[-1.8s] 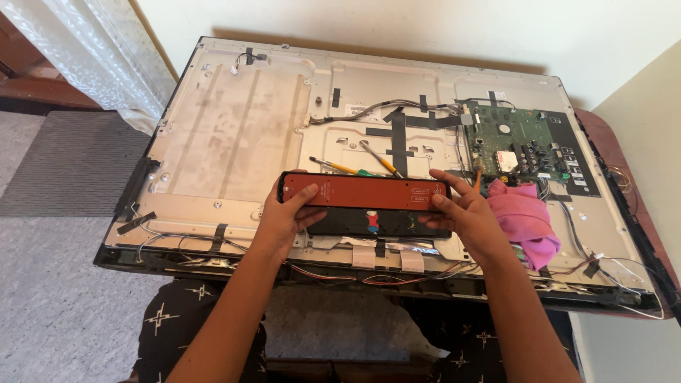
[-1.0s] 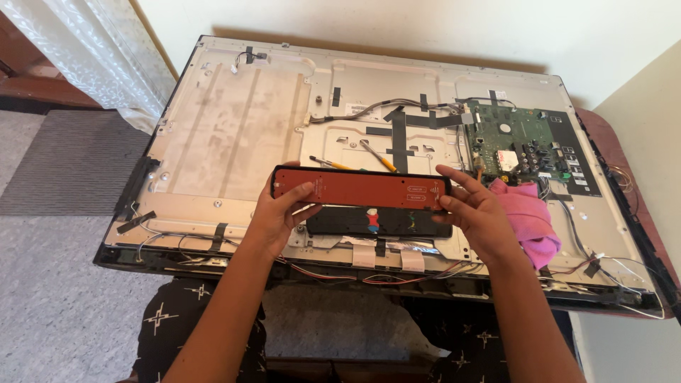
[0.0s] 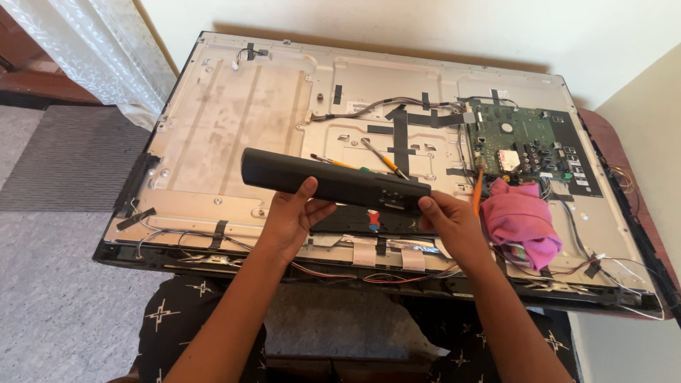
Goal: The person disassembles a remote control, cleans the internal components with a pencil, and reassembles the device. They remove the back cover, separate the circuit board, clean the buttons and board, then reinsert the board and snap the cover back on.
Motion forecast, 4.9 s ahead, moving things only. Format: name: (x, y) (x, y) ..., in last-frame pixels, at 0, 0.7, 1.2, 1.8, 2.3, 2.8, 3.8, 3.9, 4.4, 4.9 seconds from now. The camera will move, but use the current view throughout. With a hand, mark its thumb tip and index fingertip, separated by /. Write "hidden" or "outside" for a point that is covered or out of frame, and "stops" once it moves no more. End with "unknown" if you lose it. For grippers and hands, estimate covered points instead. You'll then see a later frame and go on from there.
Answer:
black remote back casing: (336, 184) (336, 184) (313, 190) (317, 201) (312, 196) (316, 181) (315, 187) (313, 187) (319, 190) (324, 180)
left hand: (313, 179)/(319, 178) (302, 176)/(313, 155) (302, 176)/(309, 175) (309, 180)/(319, 180) (268, 166)/(320, 173) (286, 166)/(320, 172) (295, 174)/(320, 173) (294, 174)/(316, 172) (315, 183)/(320, 182) (327, 191)/(314, 161)
right hand: (420, 199)/(414, 209) (416, 215)/(413, 191) (396, 233)/(375, 211) (381, 253)/(369, 235) (385, 242)/(376, 227) (409, 210)/(399, 204) (396, 217)/(395, 198) (397, 216)/(398, 198) (391, 217)/(389, 200) (403, 215)/(394, 193)

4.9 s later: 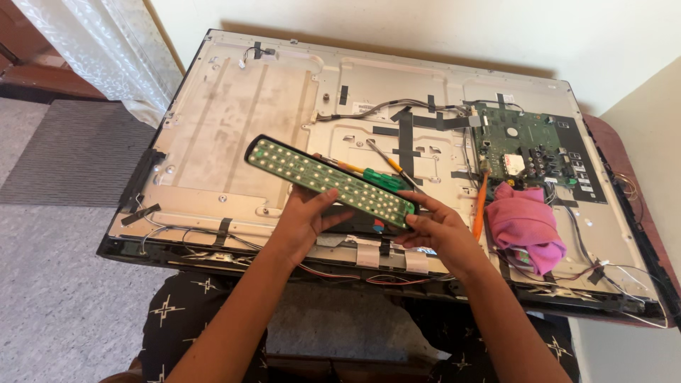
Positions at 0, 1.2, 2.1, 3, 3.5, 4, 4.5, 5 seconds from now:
red and green remote circuit board: (330, 184) (308, 208) (303, 204) hidden hidden (393, 220) (378, 242) (370, 241)
black remote back casing: (331, 181) (308, 207) (304, 202) (350, 198) (347, 214) (393, 218) (378, 243) (370, 242)
left hand: (333, 192)/(321, 161) (308, 172)/(310, 166) (273, 173)/(284, 173) (354, 217)/(348, 182) (365, 218)/(379, 202) (376, 238)/(371, 210) (370, 249)/(379, 217) (359, 248)/(368, 223)
right hand: (409, 218)/(400, 196) (350, 284)/(340, 256) (353, 264)/(354, 218) (422, 222)/(408, 211) (407, 234)/(423, 217) (440, 219)/(445, 199) (452, 197)/(432, 184) (438, 203)/(422, 194)

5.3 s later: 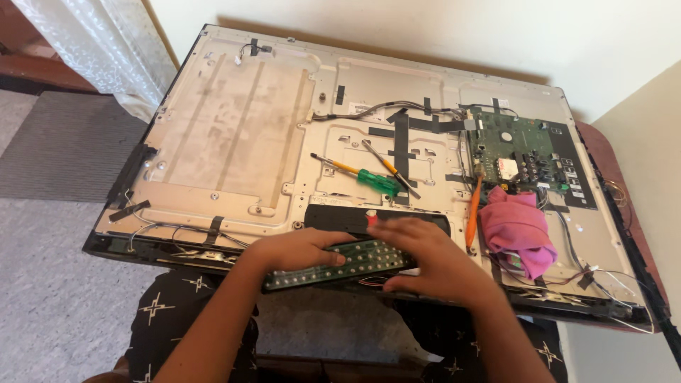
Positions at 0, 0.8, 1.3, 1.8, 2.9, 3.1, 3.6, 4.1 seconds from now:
red and green remote circuit board: (336, 265) (357, 207) (332, 169) (320, 155) (306, 150) (351, 189) (389, 223) (396, 227)
black remote back casing: (336, 266) (351, 205) (329, 170) (312, 157) (297, 153) (346, 192) (399, 224) (413, 228)
black remote front cover with keypad: (377, 220) (377, 220) (377, 220) (370, 223) (396, 225) (444, 198) (451, 198) (416, 217)
left hand: (345, 262)/(359, 240) (323, 188)/(314, 183) (264, 155)/(266, 157) (254, 148)/(260, 153) (253, 148)/(256, 150) (298, 174)/(298, 176) (330, 210)/(306, 208) (329, 223)/(312, 173)
right hand: (386, 286)/(372, 230) (405, 241)/(410, 188) (444, 192)/(439, 182) (411, 227)/(412, 207) (440, 250)/(435, 202) (479, 236)/(484, 180) (455, 235)/(462, 181) (427, 246)/(428, 194)

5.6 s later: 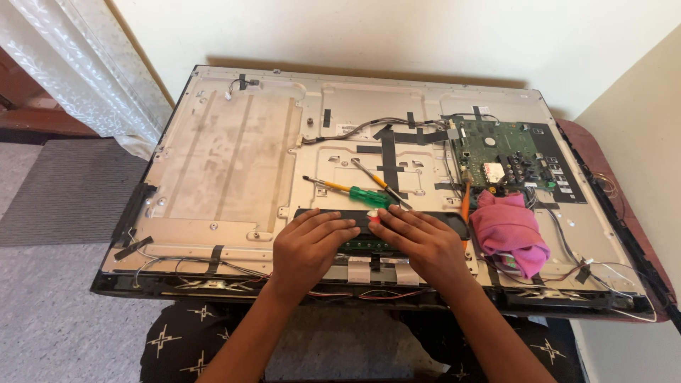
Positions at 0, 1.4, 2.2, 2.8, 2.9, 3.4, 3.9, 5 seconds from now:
black remote front cover with keypad: (377, 224) (369, 250) (373, 271) (371, 249) (372, 241) (378, 219) (377, 222) (370, 232)
left hand: (340, 233)/(352, 228) (356, 260)/(354, 245) (356, 257)/(358, 262) (336, 241)/(343, 228) (331, 232)/(338, 219) (318, 208)/(320, 199) (318, 215)/(316, 203) (310, 219)/(304, 211)
right hand: (398, 233)/(373, 220) (407, 252)/(373, 238) (408, 273)/(382, 251) (412, 255)/(420, 240) (417, 246)/(425, 234) (440, 213)/(437, 195) (436, 216)/(434, 197) (420, 230)/(420, 223)

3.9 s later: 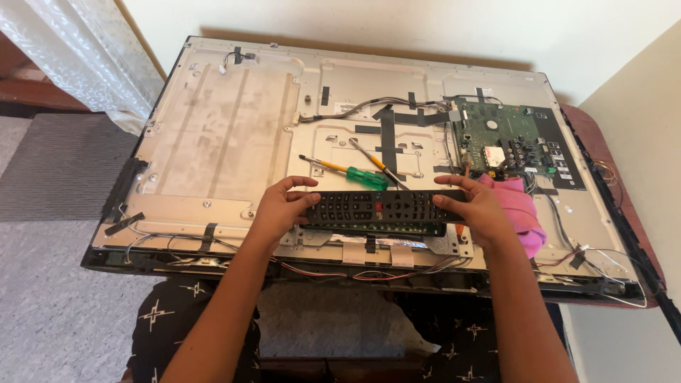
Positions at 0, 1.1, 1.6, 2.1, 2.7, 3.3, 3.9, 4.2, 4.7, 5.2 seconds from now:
black remote front cover with keypad: (378, 206) (370, 216) (370, 218) (370, 218) (370, 216) (371, 218) (370, 220) (367, 218) (376, 206) (372, 228)
left hand: (317, 198)/(316, 186) (309, 201)/(304, 193) (312, 202)/(307, 195) (314, 203)/(310, 195) (310, 235)/(313, 197) (310, 236)/(313, 200) (305, 237)/(304, 215) (301, 234)/(300, 217) (323, 203)/(322, 199) (344, 241)/(327, 207)
right hand: (438, 201)/(437, 183) (420, 216)/(421, 209) (418, 218)/(424, 206) (417, 217)/(422, 207) (419, 215)/(422, 205) (431, 243)/(415, 206) (430, 245)/(415, 206) (430, 241)/(415, 205) (435, 229)/(421, 194) (427, 252)/(415, 211)

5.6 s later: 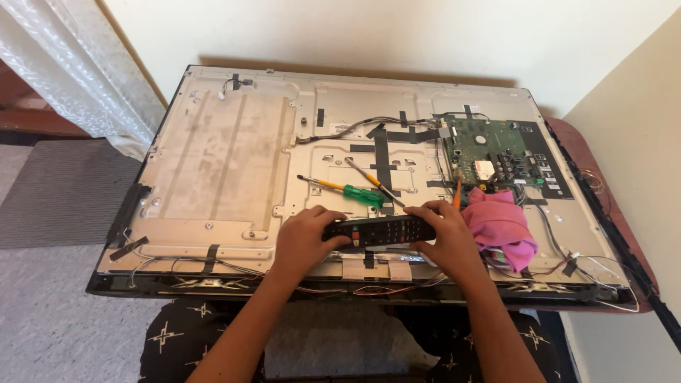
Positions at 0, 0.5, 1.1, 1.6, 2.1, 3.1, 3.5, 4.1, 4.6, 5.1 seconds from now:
black remote back casing: (367, 242) (359, 233) (361, 231) (369, 219) hidden hidden hidden (367, 233) stops
left hand: (349, 243)/(342, 220) (347, 242)/(347, 222) (353, 237)/(353, 221) (350, 231)/(346, 210) (346, 229)/(340, 223) (310, 255)/(311, 214) (324, 255)/(339, 226) (340, 245)/(340, 222) (342, 243)/(345, 224) (343, 245)/(350, 225)
right hand: (413, 251)/(410, 211) (368, 244)/(368, 223) (368, 239)/(370, 220) (407, 222)/(413, 204) (399, 225)/(401, 217) (445, 224)/(451, 206) (393, 252)/(389, 219) (391, 240)/(386, 218) (376, 244)/(376, 226) (381, 240)/(376, 225)

